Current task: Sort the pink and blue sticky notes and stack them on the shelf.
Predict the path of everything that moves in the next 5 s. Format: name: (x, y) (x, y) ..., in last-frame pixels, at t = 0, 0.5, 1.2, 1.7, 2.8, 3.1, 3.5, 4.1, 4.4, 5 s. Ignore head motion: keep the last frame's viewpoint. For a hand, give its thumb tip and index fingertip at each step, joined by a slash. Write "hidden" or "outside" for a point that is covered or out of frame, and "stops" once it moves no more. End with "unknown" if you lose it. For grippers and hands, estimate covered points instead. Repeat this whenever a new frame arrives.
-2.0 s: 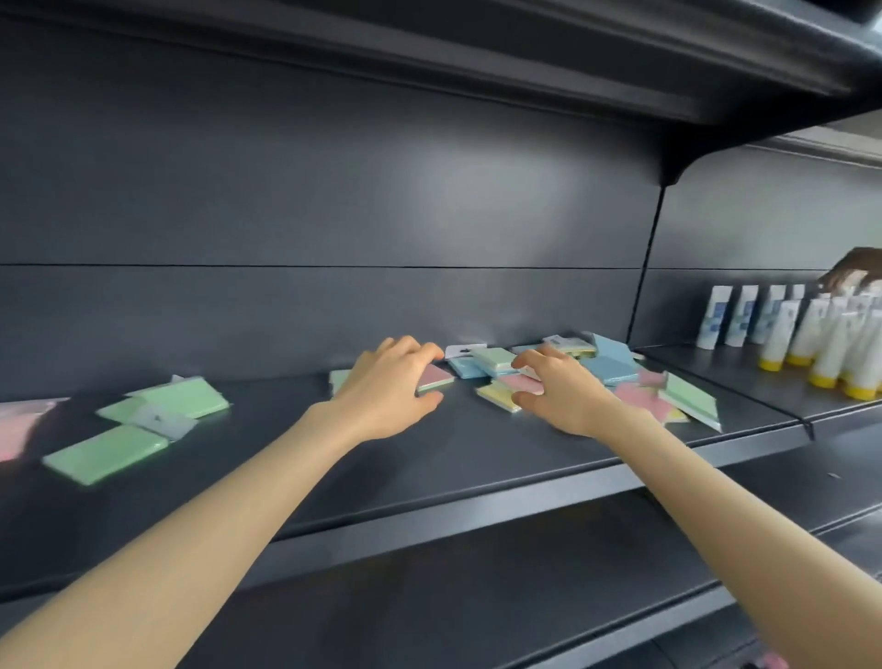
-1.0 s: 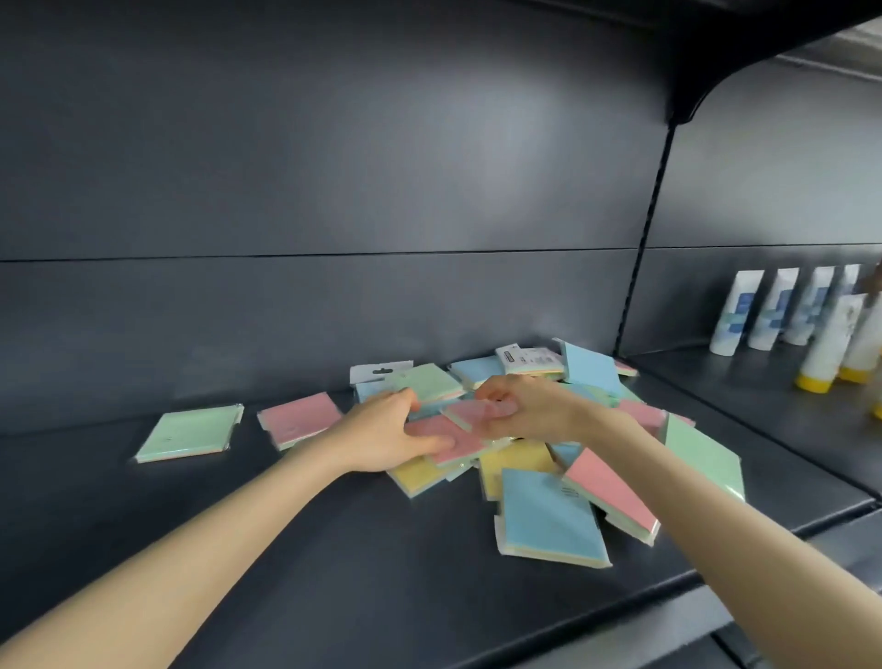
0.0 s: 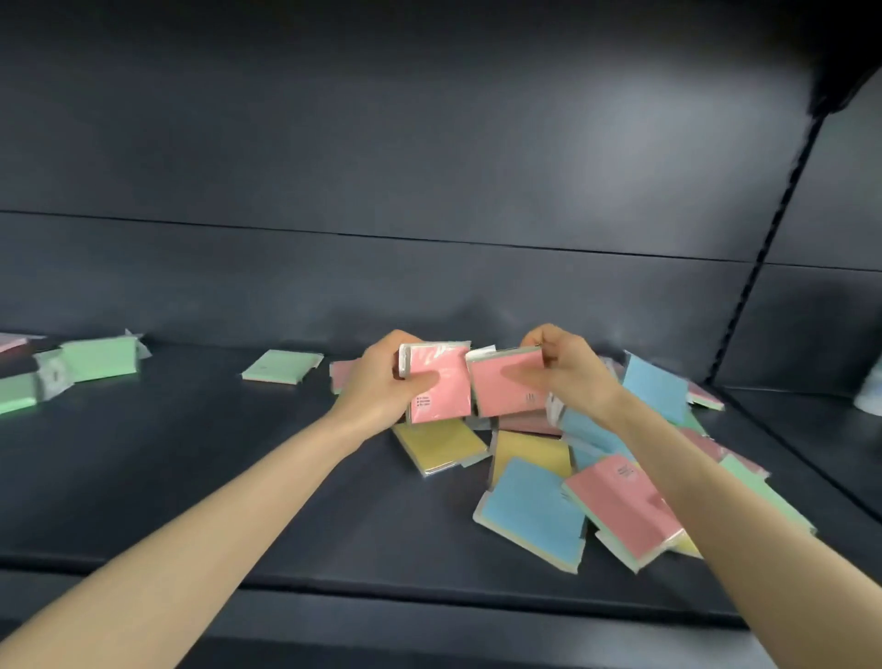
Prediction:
pink sticky note pad: (438, 381) (316, 393) (339, 410) stops
pink sticky note pad: (507, 382) (417, 378) (393, 374) (368, 378) (353, 378) stops
green sticky note pad: (467, 366) (467, 366) (467, 366) (467, 366) (476, 368) (474, 368) (491, 367) (504, 381) (496, 372) (474, 320)
blue sticky note pad: (525, 365) (525, 365) (525, 365) (525, 365) (526, 369) (522, 369) (536, 373) (562, 386) (564, 383) (552, 340)
left hand: (432, 375)/(429, 355) (310, 380)/(296, 351) (323, 395)/(320, 367) (321, 377)/(327, 359) (488, 378)/(465, 347) (485, 369)/(464, 343) (502, 371)/(473, 345) (519, 390)/(486, 367) (508, 391)/(481, 354) (464, 320)/(457, 298)
right hand: (508, 371)/(527, 356) (385, 350)/(406, 327) (361, 341)/(378, 325) (366, 359)/(374, 348) (529, 373)/(538, 352) (516, 364)/(525, 341) (524, 370)/(533, 348) (546, 393)/(553, 362) (546, 393)/(559, 362) (548, 329)/(569, 309)

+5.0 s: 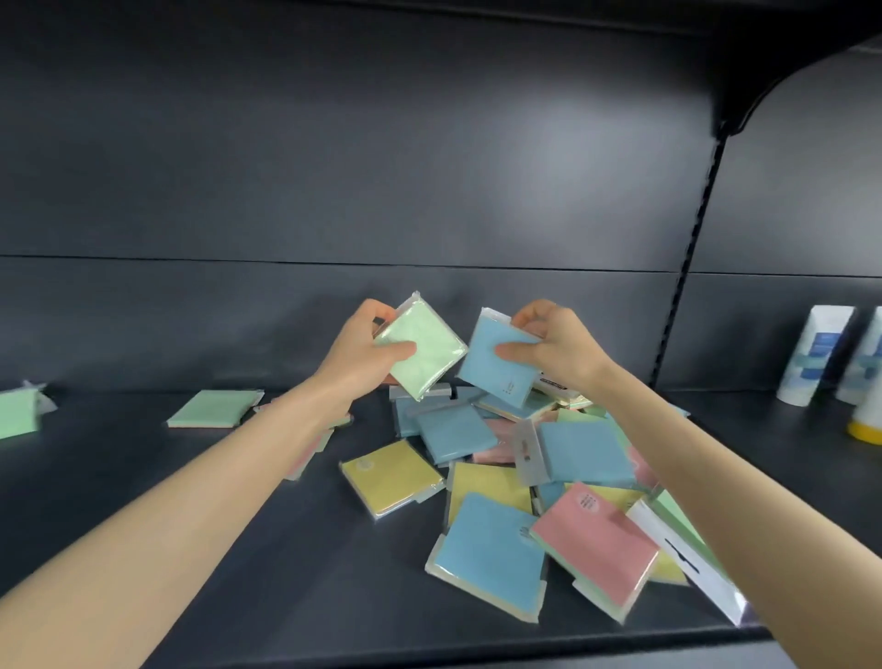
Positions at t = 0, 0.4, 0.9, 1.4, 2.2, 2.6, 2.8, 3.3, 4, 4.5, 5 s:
green sticky note pad: (420, 346) (316, 350) outside outside (143, 390) (187, 419) stops
blue sticky note pad: (502, 359) (422, 353) (82, 432) outside (219, 373) (254, 371) (259, 373) (334, 370) (398, 366) (393, 371) (375, 360)
blue sticky note pack with hang tab: (456, 432) (456, 432) (456, 432) (456, 432) (456, 432) (456, 432) (456, 432) (456, 432) (455, 434) (483, 440) (481, 438)
left hand: (410, 346)/(401, 324) (301, 346)/(296, 306) outside outside (123, 384)/(124, 365) (167, 420)/(164, 393) (163, 413)/(178, 376) (277, 383)/(288, 350) (377, 351)/(372, 348) (373, 356)/(369, 352) (353, 345)/(352, 341)
right hand: (497, 349)/(515, 328) (422, 335)/(437, 310) (92, 409)/(107, 360) outside (217, 355)/(235, 323) (249, 354)/(268, 323) (252, 356)/(273, 326) (323, 354)/(351, 324) (419, 402)/(429, 372) (447, 423)/(470, 405) (419, 419)/(439, 395)

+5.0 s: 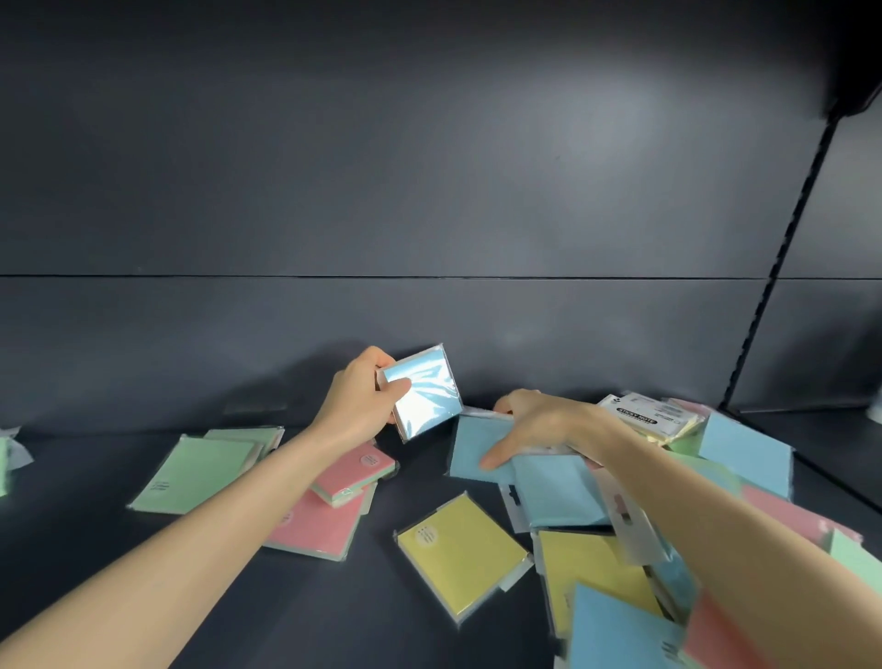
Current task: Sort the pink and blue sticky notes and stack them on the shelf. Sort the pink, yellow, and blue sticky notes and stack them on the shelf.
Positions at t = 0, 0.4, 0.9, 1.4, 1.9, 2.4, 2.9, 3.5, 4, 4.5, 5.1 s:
blue sticky note pad: (422, 392) (431, 387) (456, 453) stops
blue sticky note pack with hang tab: (482, 446) (523, 384) (509, 381) (248, 402) (72, 456) (79, 474) stops
blue sticky note pad: (623, 633) (623, 633) (623, 633) (623, 633) (623, 633) (623, 633) (623, 633) (623, 633) outside (609, 638) (641, 606)
pink sticky note pad: (719, 639) (719, 639) (719, 639) (719, 639) (719, 639) (719, 639) (719, 639) (719, 639) (719, 639) (737, 636) (751, 550)
left hand: (398, 376)/(396, 371) (408, 376)/(402, 364) (454, 419)/(437, 369) (229, 412)/(216, 377) (18, 464)/(37, 422) (38, 454)/(59, 420) (126, 386)/(156, 323) (580, 611)/(565, 506) outside/(626, 587) outside/(599, 580) (636, 580)/(592, 551)
right hand: (481, 465)/(495, 430) (520, 393)/(542, 371) (514, 377)/(532, 370) (268, 391)/(275, 349) (82, 449)/(113, 407) (121, 436)/(135, 417) (258, 384)/(275, 330) (699, 575)/(686, 489) (713, 585)/(697, 502) (750, 662)/(694, 570) (746, 546)/(762, 512)

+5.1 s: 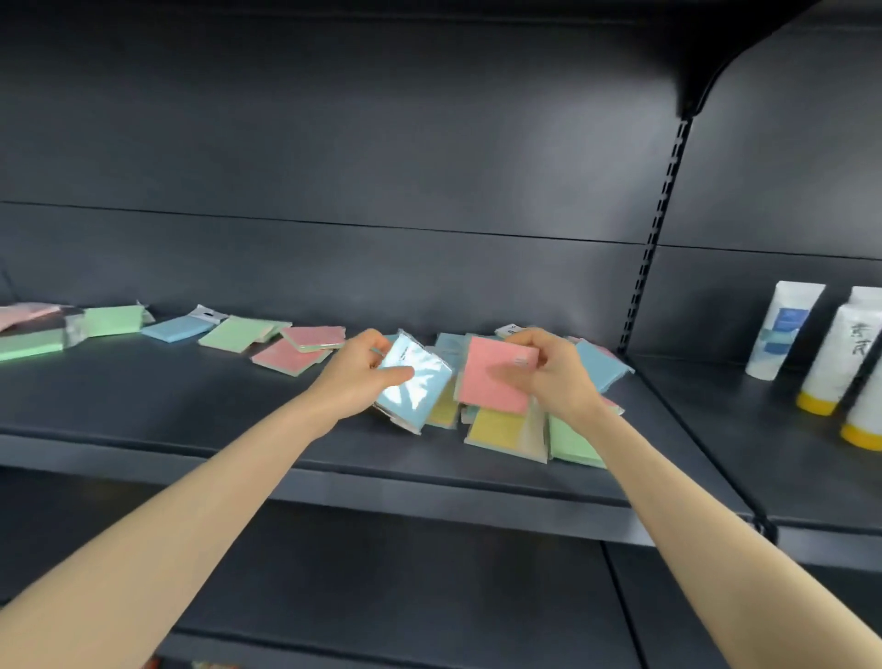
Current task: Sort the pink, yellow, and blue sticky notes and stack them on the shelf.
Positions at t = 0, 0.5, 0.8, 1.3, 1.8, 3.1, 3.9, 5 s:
blue sticky note pad: (412, 381) (328, 379) (247, 350) (284, 314) (376, 320) (390, 338) stops
pink sticky note pad: (496, 375) (418, 349) (338, 335) (363, 304) (416, 299) (179, 309) (264, 355) (265, 361)
yellow sticky note pad: (499, 429) (499, 429) (499, 429) (499, 429) (499, 429) (499, 429) (499, 429) (518, 423)
left hand: (412, 368)/(398, 356) (325, 365)/(328, 340) (237, 343)/(233, 331) (281, 315)/(287, 280) (369, 320)/(364, 304) (162, 293)/(168, 294) (247, 339)/(250, 337) (360, 386)/(355, 369)
right hand: (490, 369)/(500, 351) (423, 340)/(423, 300) (345, 328)/(355, 284) (370, 303)/(387, 275) (421, 298)/(426, 276) (193, 307)/(206, 295) (274, 350)/(286, 333) (389, 408)/(419, 375)

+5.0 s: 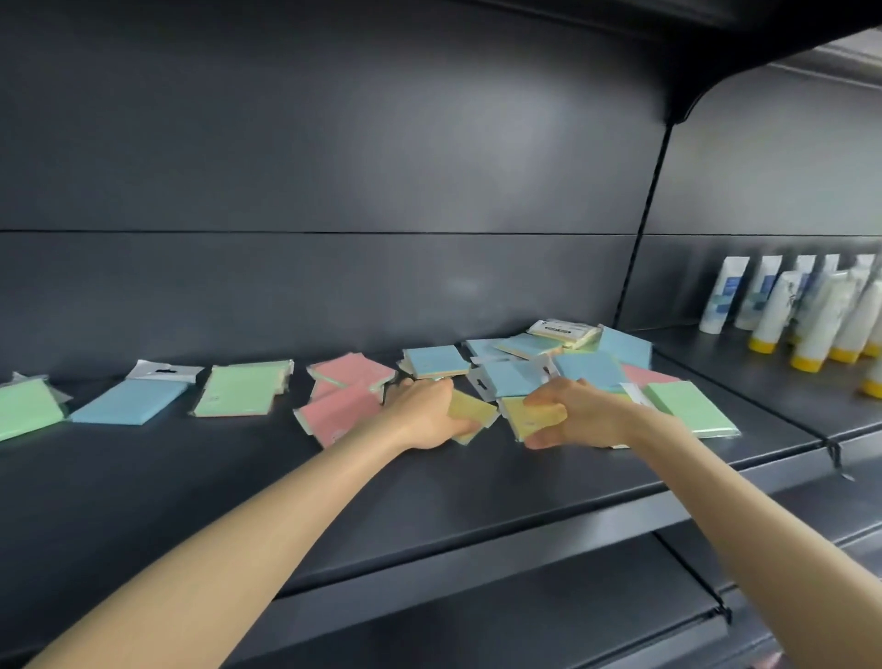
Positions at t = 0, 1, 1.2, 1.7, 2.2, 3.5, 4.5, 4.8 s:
yellow sticky note pad: (469, 412) (489, 414) (490, 379) (501, 326) (518, 305) (539, 318) (508, 303) (479, 320)
yellow sticky note pad: (532, 415) (553, 410) (554, 375) (558, 319) (544, 309) (556, 320) (526, 309) (499, 324)
blue sticky note pad: (525, 345) (525, 345) (525, 345) (525, 345) (525, 345) (547, 343) (489, 317) (460, 347)
left hand: (475, 421)/(446, 404) (509, 429)/(467, 365) (502, 396)/(476, 344) (503, 323)/(481, 301) (516, 298)/(511, 291) (530, 347)/(497, 342) (453, 309)/(439, 293) (426, 342)/(400, 322)
right hand: (523, 437)/(520, 394) (549, 426)/(539, 371) (550, 379)/(552, 351) (557, 310)/(568, 301) (542, 303)/(544, 291) (553, 310)/(552, 305) (525, 299)/(521, 293) (496, 316)/(494, 311)

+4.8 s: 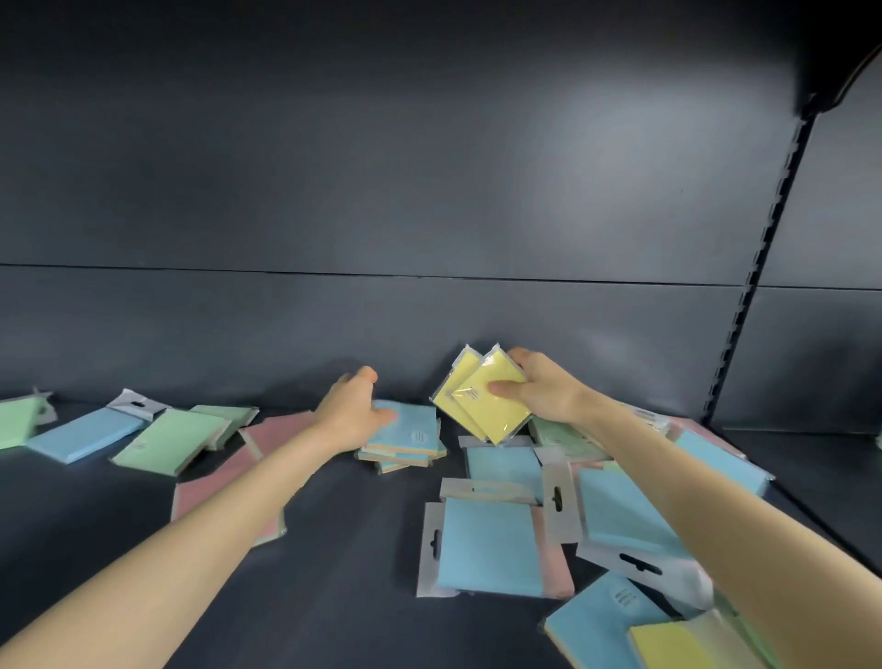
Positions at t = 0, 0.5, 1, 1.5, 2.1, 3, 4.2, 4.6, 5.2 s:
blue sticky note pack with hang tab: (489, 548) (489, 548) (489, 548) (489, 548) (491, 556) (564, 614) (525, 494) (543, 532) (433, 579)
yellow sticky note pad: (495, 395) (499, 391) (498, 391) (497, 410) (494, 424) (494, 424) hidden hidden hidden
blue sticky note pack with hang tab: (620, 510) (620, 510) (620, 510) (620, 510) (629, 513) (664, 524) (605, 460) (609, 472) (559, 470)
blue sticky note pack with hang tab: (503, 468) (503, 468) (503, 468) (503, 468) (503, 468) (536, 512) (536, 508) (561, 545) (509, 540)
left hand: (391, 406)/(372, 374) (466, 409)/(451, 371) (476, 399)/(458, 375) (467, 396)/(456, 375) (524, 538)/(511, 440) (563, 565)/(511, 466) (493, 416)/(496, 410) (491, 427)/(503, 422) (406, 452)/(402, 475)
right hand: (487, 383)/(492, 375) (488, 384)/(489, 364) (486, 389)/(490, 365) (487, 397)/(492, 353) (556, 499)/(551, 454) (593, 522)/(602, 461) (591, 422)/(605, 412) (593, 446)/(595, 426) (549, 419)/(559, 411)

